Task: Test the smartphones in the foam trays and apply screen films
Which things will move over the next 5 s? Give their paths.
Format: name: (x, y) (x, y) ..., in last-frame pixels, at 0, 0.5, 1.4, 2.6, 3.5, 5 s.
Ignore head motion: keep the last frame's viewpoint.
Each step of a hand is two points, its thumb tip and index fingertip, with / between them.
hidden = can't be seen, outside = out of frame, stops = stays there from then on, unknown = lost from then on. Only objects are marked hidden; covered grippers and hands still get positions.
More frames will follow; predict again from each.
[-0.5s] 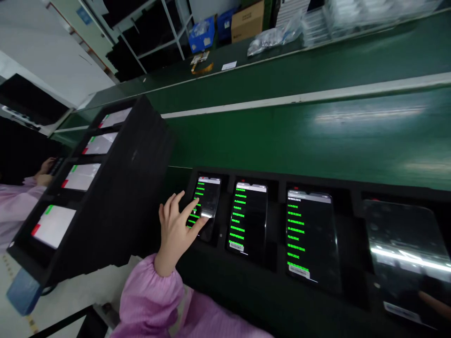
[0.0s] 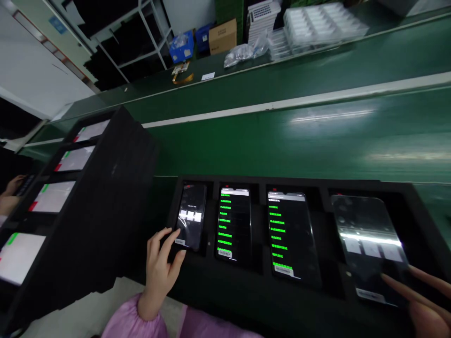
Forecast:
left hand: (179, 246)/(178, 231) (182, 248)/(183, 230) (181, 246)/(179, 233) (202, 237)/(197, 217) (225, 262)/(222, 237) (224, 263)/(225, 242)

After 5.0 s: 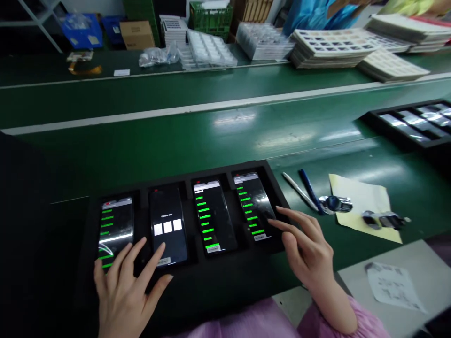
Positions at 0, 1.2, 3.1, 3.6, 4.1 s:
left hand: (162, 271)/(161, 248) (162, 255)/(150, 231) (149, 271)/(134, 241) (110, 270)/(99, 248) (119, 285)/(97, 253)
right hand: (283, 229)/(268, 221) (278, 236)/(267, 224) (226, 236)/(217, 221) unknown

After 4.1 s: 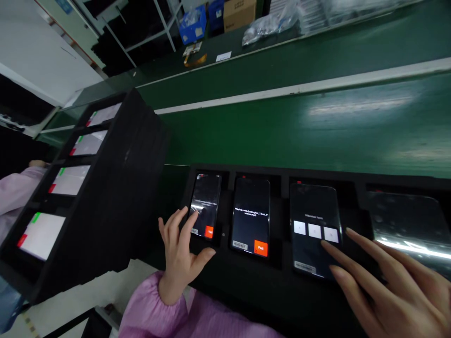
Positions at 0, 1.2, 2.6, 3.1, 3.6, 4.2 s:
black foam tray of four phones: (281, 225) (281, 225) (267, 216) (264, 199) (265, 224) (268, 219)
left hand: (211, 246)/(197, 212) (273, 271)/(259, 229) (186, 153)/(192, 152) (185, 154)/(194, 162) (176, 179)/(178, 173) (218, 246)/(217, 230)
right hand: (336, 261)/(331, 240) (358, 294)/(339, 264) unknown

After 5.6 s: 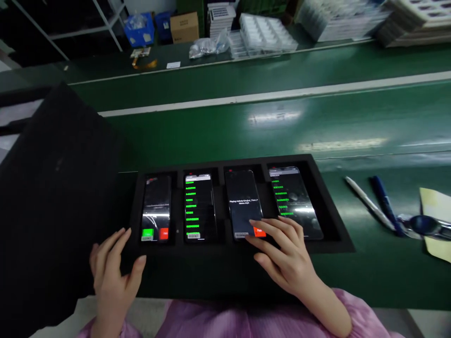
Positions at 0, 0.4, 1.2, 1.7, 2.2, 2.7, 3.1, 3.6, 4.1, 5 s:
left hand: (140, 251)/(128, 230) (146, 203)/(139, 185) (146, 184)/(149, 177) (149, 185)/(152, 177) (186, 188)/(189, 178) (151, 196)/(152, 184) (143, 202)/(150, 196) (139, 196)/(145, 189) (141, 195)/(151, 193) (142, 197)/(150, 191)
right hand: (255, 249)/(247, 239) (250, 251)/(243, 239) (261, 266)/(245, 240) (294, 207)/(277, 193) (243, 187)/(238, 174) (286, 185)/(280, 180) (300, 182)/(281, 181) (287, 192)/(275, 184) (284, 194)/(273, 185) (234, 193)/(230, 186)

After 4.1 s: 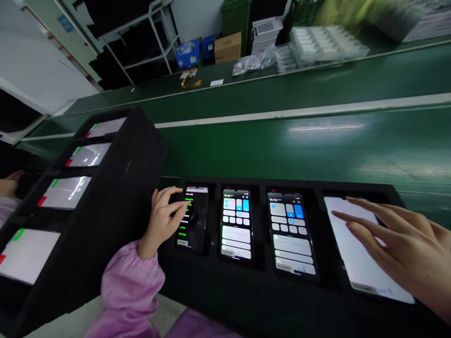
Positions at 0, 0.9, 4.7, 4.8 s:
right hand: (351, 231)/(331, 215) (280, 217)/(273, 207) (404, 246)/(408, 232) (410, 245)/(399, 233)

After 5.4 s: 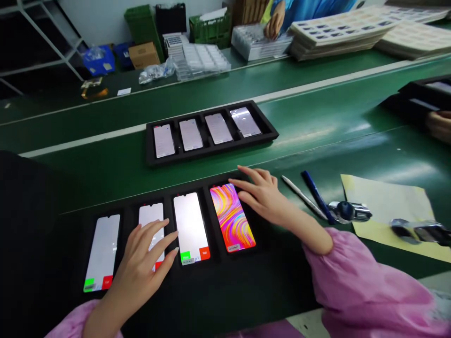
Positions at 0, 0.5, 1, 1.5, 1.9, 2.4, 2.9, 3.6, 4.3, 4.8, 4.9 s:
clear screen film: (191, 227) (191, 227) (191, 227) (191, 227) (194, 228) (182, 279) (180, 242) (178, 200) (177, 213) (183, 231) (183, 231)
clear screen film: (102, 253) (102, 253) (102, 253) (102, 253) (102, 253) (102, 253) (102, 253) (102, 253) (84, 242) (103, 300) (103, 292)
left hand: (168, 246)/(176, 235) (174, 245)/(184, 233) (165, 255)/(177, 242) (174, 200)/(176, 200) (180, 199)/(182, 202) (143, 285)/(155, 295) (130, 254)/(148, 255) (120, 221)/(128, 216) (122, 239)/(123, 242) (53, 302)/(69, 308) (62, 278)/(72, 281)
right hand: (236, 194)/(226, 186) (224, 190)/(221, 192) (252, 255)/(240, 235) (190, 196)/(195, 197) (199, 205)/(197, 201) unknown

